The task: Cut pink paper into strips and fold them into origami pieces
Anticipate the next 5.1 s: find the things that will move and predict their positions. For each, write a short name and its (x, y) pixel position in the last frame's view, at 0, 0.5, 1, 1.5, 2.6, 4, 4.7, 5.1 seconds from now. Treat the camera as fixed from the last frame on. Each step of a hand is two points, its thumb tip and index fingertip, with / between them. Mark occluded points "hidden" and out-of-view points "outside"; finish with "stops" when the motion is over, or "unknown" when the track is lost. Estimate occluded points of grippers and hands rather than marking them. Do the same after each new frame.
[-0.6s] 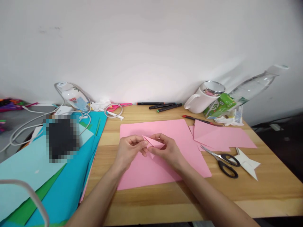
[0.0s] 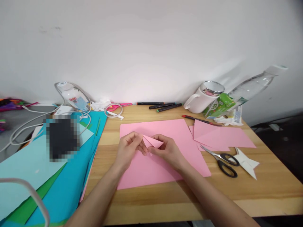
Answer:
small folded pink origami piece: (151, 143) (147, 142) (144, 142) (149, 141) (146, 138) (148, 138) stops
left hand: (145, 136)/(145, 143) (142, 134)/(140, 141) (146, 137)/(143, 142) (149, 139)/(146, 145) (144, 136)/(142, 140) (146, 139)/(143, 136) (149, 142)/(149, 138) (150, 141)/(145, 132)
right hand: (149, 149)/(148, 143) (147, 151)/(149, 137) (147, 148)/(151, 145) (147, 147)/(153, 136) (151, 145)/(149, 142) (151, 140)/(150, 140) (152, 139)/(150, 139) (148, 146)/(146, 143)

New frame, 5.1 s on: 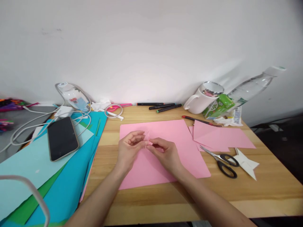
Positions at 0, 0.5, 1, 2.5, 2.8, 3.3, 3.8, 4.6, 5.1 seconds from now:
small folded pink origami piece: (148, 139) (150, 138) (151, 141) (151, 144) (151, 144) (152, 141) (153, 144) (155, 149) (153, 146)
left hand: (150, 142)/(144, 133) (150, 141)/(150, 140) (152, 144)/(156, 142) (153, 146)/(155, 153) (154, 147)/(156, 147) (152, 146)/(151, 142) (151, 145)/(154, 147) (150, 149)/(156, 155) (153, 147)/(153, 149)
right hand: (147, 146)/(146, 144) (151, 145)/(151, 137) (154, 141)/(154, 140) (153, 142)/(154, 142) (154, 141)/(155, 142) (156, 139)/(154, 136) (155, 142)/(153, 140) (154, 146)/(155, 149) (154, 143)/(155, 144)

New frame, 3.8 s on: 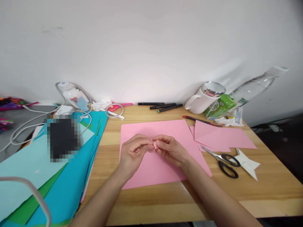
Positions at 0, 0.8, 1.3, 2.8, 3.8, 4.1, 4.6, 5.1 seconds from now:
left hand: (153, 145)/(155, 147) (151, 149)/(158, 155) (155, 147)/(155, 149) (157, 150)/(155, 146) (155, 146)/(156, 152) (157, 148)/(155, 153) (154, 149)/(156, 149) (150, 145)/(154, 141)
right hand: (156, 142)/(154, 140) (155, 145)/(156, 149) (156, 143)/(156, 144) (156, 144)/(156, 144) (161, 140)/(163, 134) (165, 137)/(163, 135) (170, 129)/(162, 134) (162, 133)/(160, 135)

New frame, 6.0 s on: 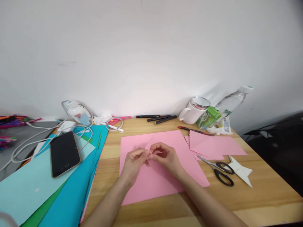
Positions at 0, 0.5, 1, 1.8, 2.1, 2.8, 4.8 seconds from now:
small folded pink origami piece: (149, 148) (147, 148) (147, 148) (150, 149) (149, 144) (149, 147) (141, 145)
left hand: (150, 151)/(151, 159) (149, 150)/(148, 155) (149, 151)/(147, 156) (149, 153)/(147, 160) (148, 150)/(148, 151) (148, 153)/(149, 149) (139, 152)/(143, 145)
right hand: (150, 157)/(152, 151) (152, 151)/(152, 150) (152, 149)/(149, 149) (147, 158)/(149, 158) (151, 151)/(152, 152) (152, 151)/(150, 149) (219, 138)/(222, 137)

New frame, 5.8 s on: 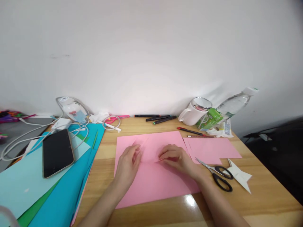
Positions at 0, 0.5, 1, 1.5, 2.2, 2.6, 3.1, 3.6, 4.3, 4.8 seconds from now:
small pink paper square: (151, 152) (152, 150) (150, 149) (150, 154) (152, 159) stops
left hand: (140, 152)/(141, 147) (156, 169)/(144, 138) (148, 156)/(147, 151) (147, 153)/(137, 139) (149, 156)/(148, 157) stops
right hand: (162, 161)/(160, 162) (165, 159)/(163, 162) (164, 157)/(163, 155) (159, 157)/(164, 160) (161, 156)/(165, 151) (161, 156)/(162, 154) (160, 155)/(161, 154) (161, 156)/(161, 155) stops

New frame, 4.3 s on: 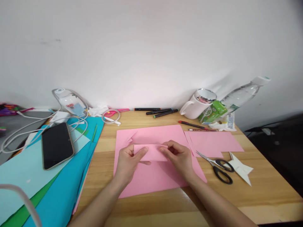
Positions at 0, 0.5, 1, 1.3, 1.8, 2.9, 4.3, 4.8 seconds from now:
small pink paper square: (151, 153) (151, 152) (151, 153) (151, 153) (153, 150) (150, 169) (149, 176) (153, 179)
left hand: (148, 148)/(149, 150) (149, 149)/(148, 150) (149, 148)/(149, 150) (148, 148)/(148, 151) (147, 150)/(149, 152) (134, 180)/(141, 169) (139, 170)/(146, 158) (138, 171)/(145, 156)
right hand: (160, 148)/(161, 150) (160, 148)/(161, 151) (160, 148)/(160, 150) (160, 147)/(161, 150) (163, 148)/(162, 150) (164, 177)/(156, 172) (149, 178)/(146, 159) (158, 176)/(154, 159)

